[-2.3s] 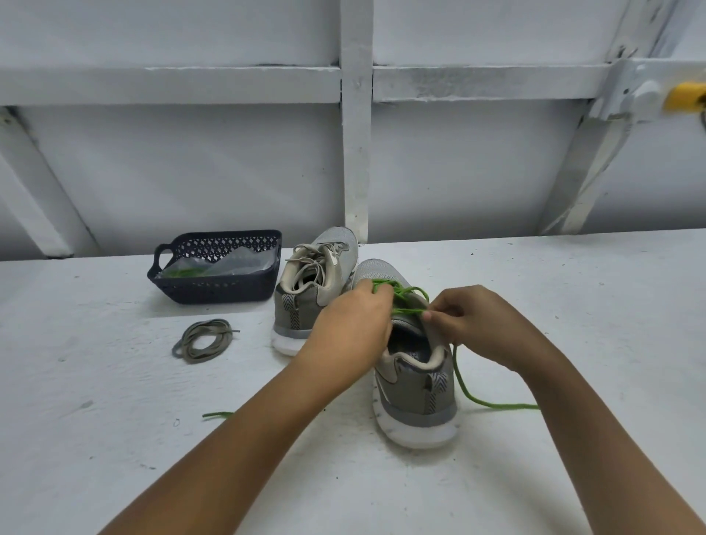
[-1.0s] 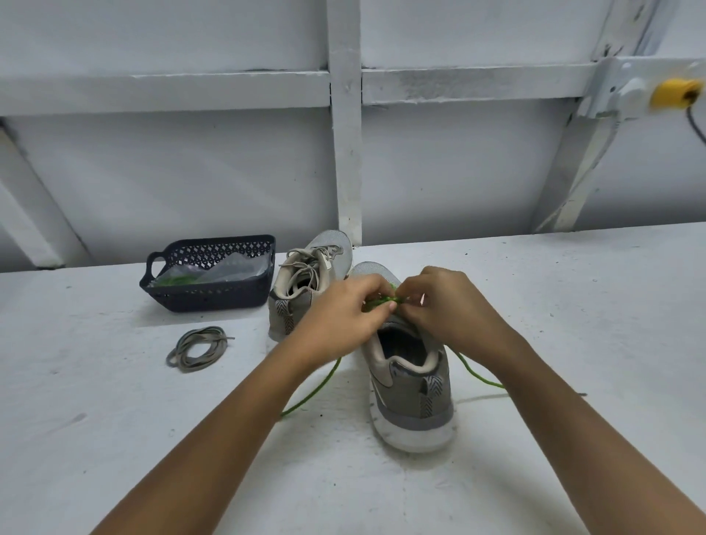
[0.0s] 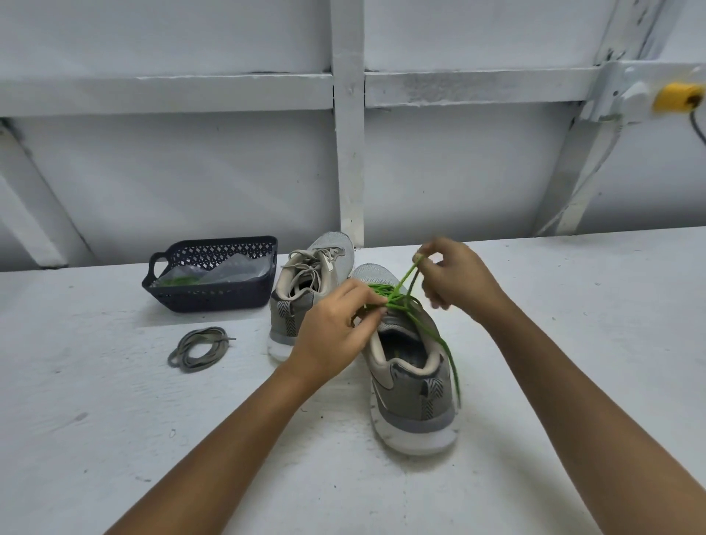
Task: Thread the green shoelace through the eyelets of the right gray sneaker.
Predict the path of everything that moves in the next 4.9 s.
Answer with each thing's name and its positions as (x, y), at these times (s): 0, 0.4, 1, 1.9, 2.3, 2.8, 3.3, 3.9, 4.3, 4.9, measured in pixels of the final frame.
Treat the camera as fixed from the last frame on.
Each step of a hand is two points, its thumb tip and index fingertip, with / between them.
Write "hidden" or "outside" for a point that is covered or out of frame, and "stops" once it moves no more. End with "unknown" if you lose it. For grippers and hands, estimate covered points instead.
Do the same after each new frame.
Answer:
green shoelace: (397, 298) (398, 298) (394, 299) (392, 299) (395, 307) (401, 303) (403, 285) (404, 291) (398, 298) (390, 294)
left hand: (382, 307)/(382, 304) (381, 305)/(383, 301) (378, 308)/(383, 301) (375, 309)/(385, 294) (360, 313)/(350, 338) (376, 267)/(394, 266) (393, 292)/(381, 272) (403, 289)/(406, 265) (391, 288)/(400, 301) (354, 276)/(367, 281)
right hand: (421, 256)/(417, 260) (439, 267)/(413, 246) (416, 280)/(405, 280) (409, 294)/(405, 296) (431, 290)/(443, 314) (425, 262)/(411, 261) (407, 285)/(401, 283) (410, 269)/(406, 281) (417, 254)/(418, 293) (431, 284)/(430, 297)

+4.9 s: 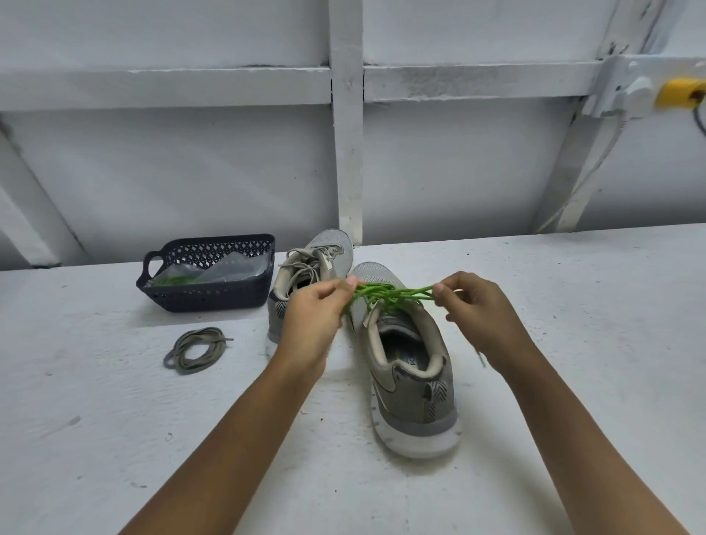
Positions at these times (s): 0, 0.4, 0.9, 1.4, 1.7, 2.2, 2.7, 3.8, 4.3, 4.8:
gray sneaker with green lace: (408, 370) (408, 370) (408, 370) (408, 370) (408, 370) (408, 370) (408, 370) (412, 282) (401, 277) (354, 286)
green shoelace: (390, 293) (390, 301) (391, 303) (395, 312) (402, 311) (403, 303) (391, 319) (394, 252) stops
gray sneaker with gray lace: (302, 280) (302, 280) (302, 280) (302, 280) (302, 280) (302, 280) (302, 280) (302, 280) (302, 280) (302, 297)
left hand: (354, 276)/(367, 281) (332, 300)/(345, 305) (320, 306)/(323, 314) (387, 326)/(394, 325) (407, 331)/(383, 362) (426, 335)/(396, 365) (367, 287)/(369, 323) (387, 257)/(399, 266) (376, 262)/(386, 269) (294, 254)/(304, 243)
right hand: (432, 283)/(431, 296) (447, 291)/(443, 306) (446, 294)/(440, 308) (404, 316)/(401, 314) (403, 333)/(401, 346) (424, 285)/(437, 286) (406, 350)/(392, 352) (422, 246)/(409, 246) (412, 249)/(398, 246) (332, 224)/(338, 213)

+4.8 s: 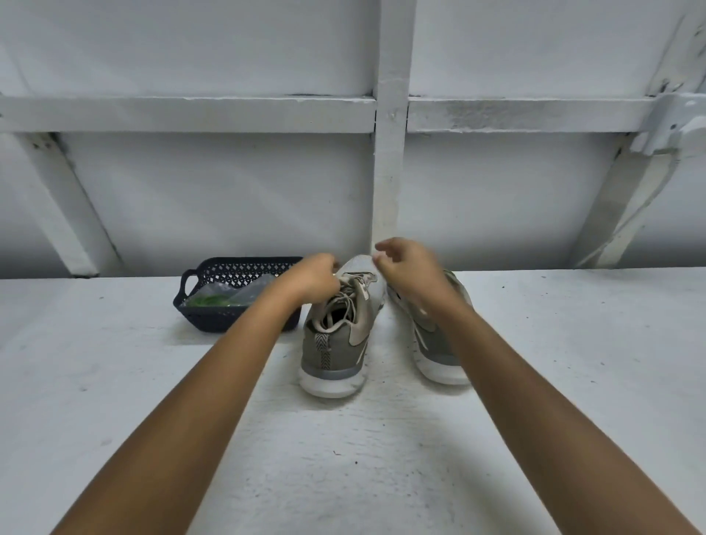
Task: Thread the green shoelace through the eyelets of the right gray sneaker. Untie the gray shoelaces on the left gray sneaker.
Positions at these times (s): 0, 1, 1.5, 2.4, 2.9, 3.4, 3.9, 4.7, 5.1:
gray sneaker with gray lace: (340, 329) (363, 410) stops
gray sneaker lace: (346, 293) (362, 342) (350, 354) (365, 343) (360, 349) (361, 341) (364, 338) (362, 343) (368, 342)
left hand: (331, 282)/(339, 270) (346, 338)/(353, 326) (241, 284)/(268, 298) (355, 349)/(360, 333) (357, 350)/(362, 340) (352, 347)/(356, 345) (335, 327)/(341, 331) (363, 385)/(348, 334) (346, 376)/(349, 342)
right hand: (372, 254)/(376, 242) (378, 349)/(377, 337) (376, 355)/(384, 328) (384, 329)/(363, 314) (364, 355)/(363, 345) (419, 317)/(418, 321) (456, 310)/(443, 322) (385, 334)/(384, 337) (401, 320)/(389, 339)

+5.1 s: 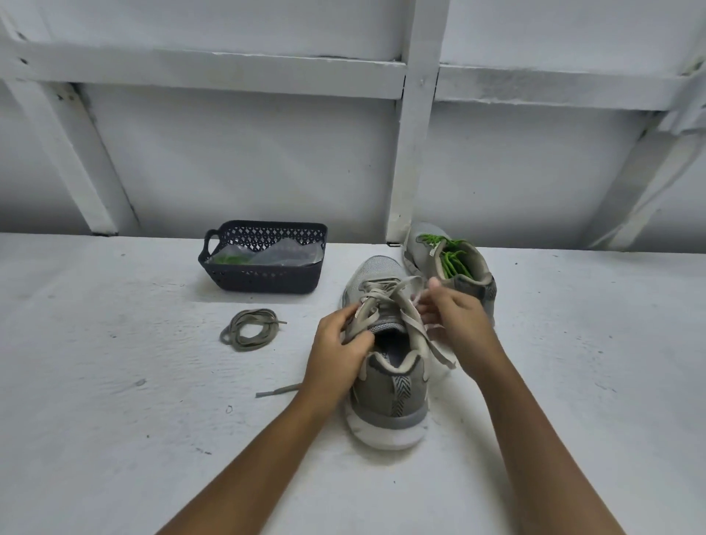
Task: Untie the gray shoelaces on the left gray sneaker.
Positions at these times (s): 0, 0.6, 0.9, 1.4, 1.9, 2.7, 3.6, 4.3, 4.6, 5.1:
gray sneaker lace: (392, 300) (390, 295) (391, 296) (389, 296) (387, 294) (379, 287) (375, 291) (371, 296) (370, 294) (382, 291)
left hand: (368, 332)/(371, 301) (368, 335)/(368, 302) (367, 336)/(368, 303) (370, 334)/(369, 304) (384, 313)/(372, 297) (366, 253)/(369, 260) (362, 299)/(363, 303) (339, 283)/(341, 288) (305, 267)/(312, 275) (358, 292)/(370, 294)
right hand: (423, 282)/(411, 299) (425, 297)/(420, 306) (421, 299)/(410, 308) (425, 295)/(417, 299) (422, 288)/(422, 315) (409, 305)/(406, 305) (405, 302)/(404, 300) (404, 302)/(403, 300) (405, 302)/(404, 300) (404, 285)/(403, 290)

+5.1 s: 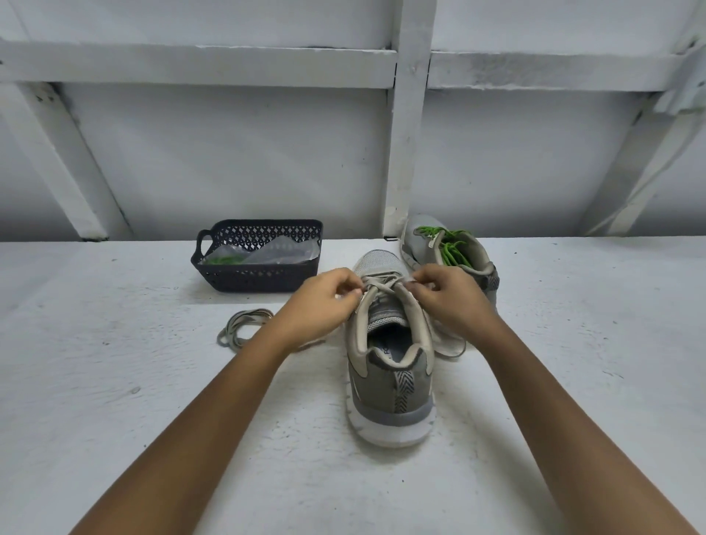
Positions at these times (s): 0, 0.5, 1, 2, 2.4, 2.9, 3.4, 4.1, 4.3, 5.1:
left hand: (357, 287)/(369, 289) (388, 326)/(373, 296) (373, 322)/(373, 294) (370, 318)/(375, 296) (369, 318)/(366, 292) (367, 319)/(374, 294) (366, 317)/(370, 292) (367, 319)/(366, 290) (369, 318)/(366, 290) (373, 284)/(376, 289)
right hand: (404, 279)/(403, 284) (415, 273)/(425, 310) (397, 270)/(402, 287) (400, 274)/(401, 288) (402, 270)/(400, 287) (417, 271)/(414, 286) (446, 250)/(439, 262) (409, 276)/(406, 288) (439, 255)/(433, 273) (408, 290)/(399, 287)

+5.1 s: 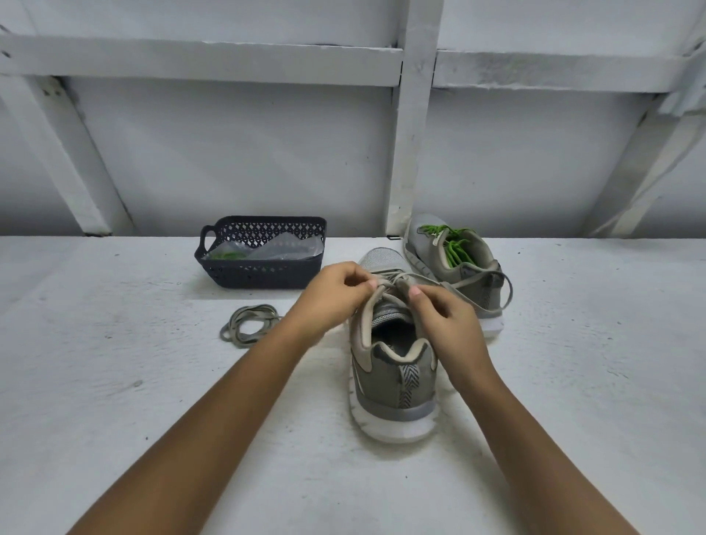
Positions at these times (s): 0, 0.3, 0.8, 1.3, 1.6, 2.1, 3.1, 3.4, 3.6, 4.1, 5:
left hand: (377, 280)/(380, 285) (368, 253)/(372, 259) (373, 279)/(371, 288) (372, 279)/(375, 283) (320, 251)/(324, 256) (333, 261)/(337, 266) (327, 271)/(336, 246) (358, 278)/(363, 287) (365, 268)/(364, 289) (389, 328)/(373, 281) (380, 332)/(375, 289)
right hand: (412, 286)/(403, 283) (413, 288)/(403, 287) (415, 288)/(404, 285) (415, 287)/(405, 285) (415, 287)/(405, 285) (415, 287)/(404, 283) (435, 280)/(431, 282) (424, 280)/(427, 288) (416, 275)/(431, 300) (404, 272)/(419, 286) (402, 277)/(401, 286)

